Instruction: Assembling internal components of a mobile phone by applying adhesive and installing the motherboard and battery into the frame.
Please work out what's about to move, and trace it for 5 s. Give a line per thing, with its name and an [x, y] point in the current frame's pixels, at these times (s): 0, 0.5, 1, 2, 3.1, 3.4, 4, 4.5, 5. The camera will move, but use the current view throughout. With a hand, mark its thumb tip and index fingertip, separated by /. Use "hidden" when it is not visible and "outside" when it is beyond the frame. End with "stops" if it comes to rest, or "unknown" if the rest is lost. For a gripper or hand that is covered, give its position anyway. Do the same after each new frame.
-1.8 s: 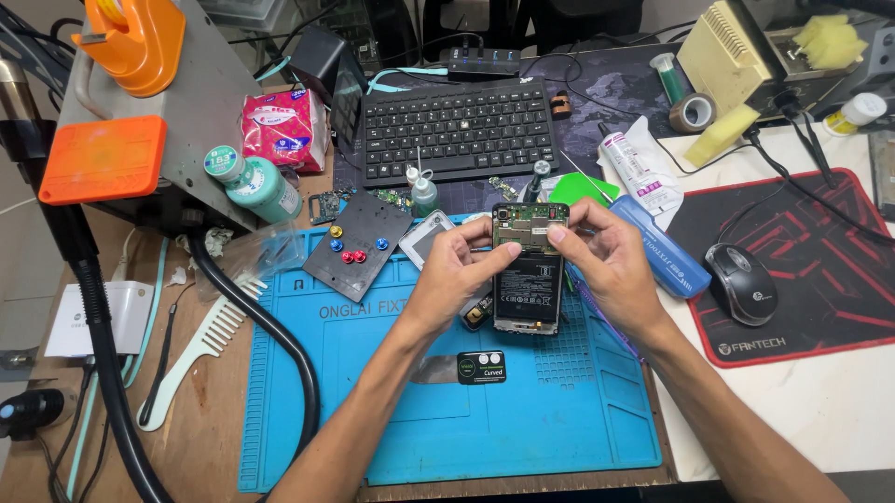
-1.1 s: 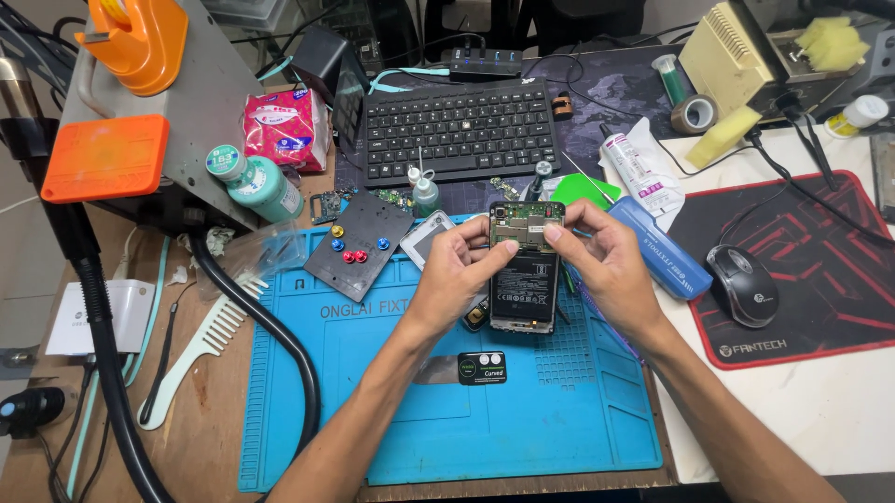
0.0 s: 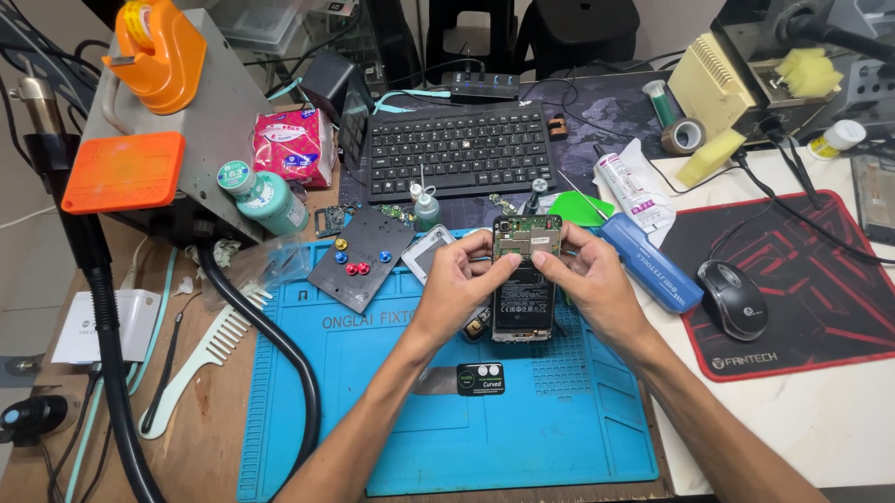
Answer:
opened phone frame with battery and motherboard: [524, 278] [528, 280] [539, 243] [535, 242] [508, 262] [496, 274] [405, 284] [376, 280] [378, 280]
left hand: [526, 255]/[524, 255] [524, 255]/[527, 249] [509, 272]/[503, 257] [510, 268]/[507, 252] [516, 254]/[516, 240] [503, 264]/[502, 250] [404, 263]/[411, 256] [369, 254]/[381, 256] [374, 254]/[384, 251]
right hand: [523, 255]/[526, 245] [532, 254]/[537, 243] [550, 228]/[557, 205] [535, 251]/[548, 208] [516, 268]/[516, 257] [512, 270]/[508, 273] [480, 275]/[481, 282] [462, 294]/[456, 291] [448, 340]/[464, 271]

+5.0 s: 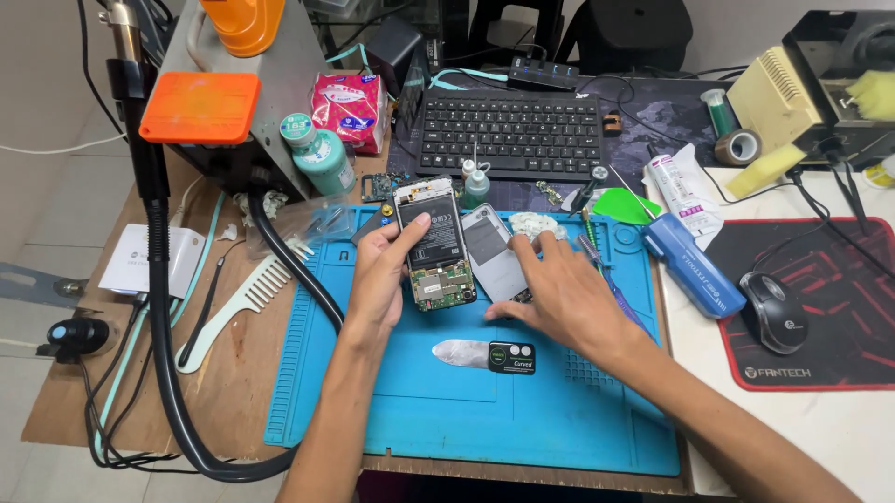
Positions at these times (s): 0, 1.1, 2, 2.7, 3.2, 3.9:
opened phone frame with battery and motherboard: [434, 245] [401, 231] [431, 247] [436, 250] [436, 249] [491, 251]
silver phone back cover: [495, 258] [479, 297] stops
small green circuit board: [522, 302] [522, 302] [522, 302] [486, 249] [489, 247] [574, 249]
left hand: [436, 217]/[441, 217] [389, 204]/[396, 209] [426, 218]/[431, 223] [431, 222]/[436, 225] [431, 222]/[436, 224] [496, 225]/[500, 220]
right hand: [490, 313]/[513, 249] [505, 284]/[456, 289] [506, 246]/[505, 238] [496, 255]/[499, 245] [501, 244]/[505, 245] [567, 254]/[569, 237]

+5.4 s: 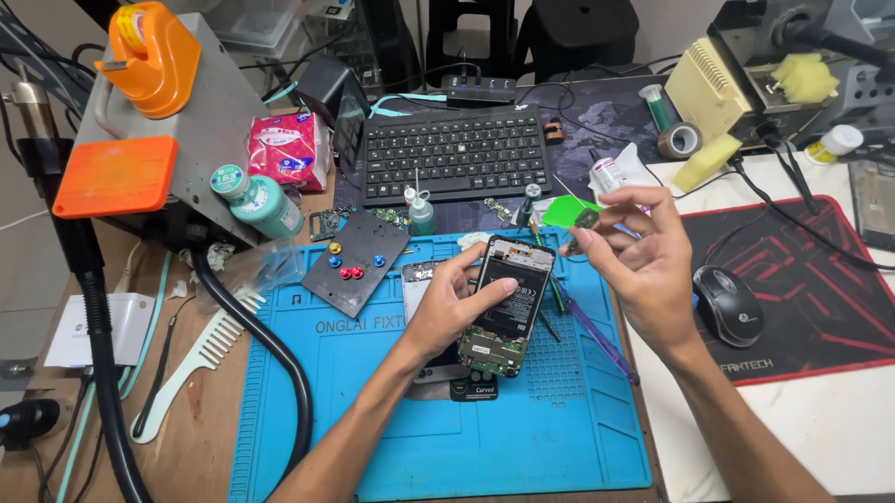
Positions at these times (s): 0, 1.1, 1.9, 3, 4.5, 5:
opened phone frame with battery and motherboard: [506, 306] [519, 320] [515, 321] stops
small green circuit board: [587, 219] [521, 264] [519, 264] stops
left hand: [521, 283]/[523, 257] [527, 296]/[530, 274] [528, 299]/[532, 278] [506, 272]/[524, 272] [501, 275]/[522, 272] [498, 275]/[519, 268]
right hand: [582, 229]/[605, 195] [535, 266]/[534, 263] [540, 265]/[535, 265] [535, 271]/[523, 266] stops

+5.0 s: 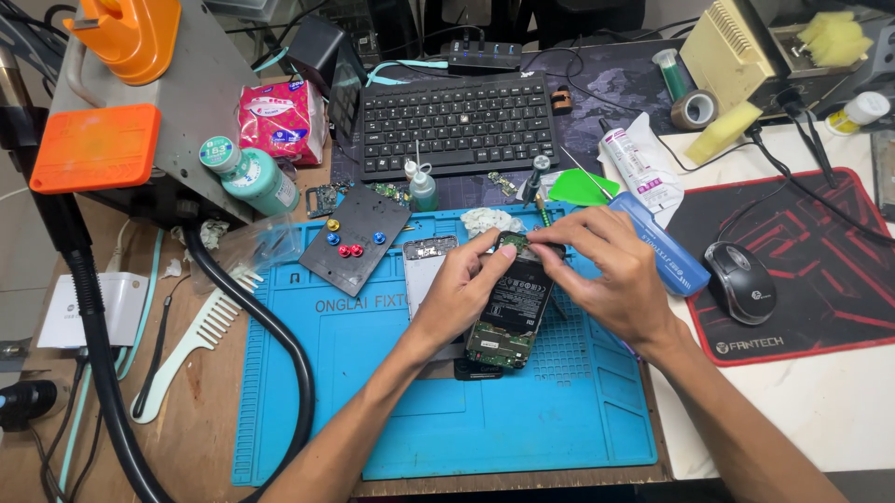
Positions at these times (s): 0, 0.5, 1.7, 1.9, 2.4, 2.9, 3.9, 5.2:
opened phone frame with battery and motherboard: [513, 302] [513, 302] [515, 296] [518, 298] [517, 298] [518, 301] [503, 287] [478, 298]
small green circuit board: [517, 245] [517, 245] [519, 243] [519, 245] [519, 247] [518, 250] [496, 226] [490, 234]
left hand: [500, 251]/[522, 244] [511, 250]/[530, 254] [512, 246]/[537, 252] [522, 254]/[533, 252] [519, 249]/[524, 258] [521, 244]/[522, 262] [492, 228]/[504, 226] [484, 240]/[496, 249]
right hand: [539, 244]/[533, 238] [536, 248]/[532, 239] [533, 242]/[522, 222] [537, 242]/[524, 224] [536, 250]/[525, 227] [533, 255]/[522, 236] [567, 186]/[528, 163] [490, 244]/[479, 242]

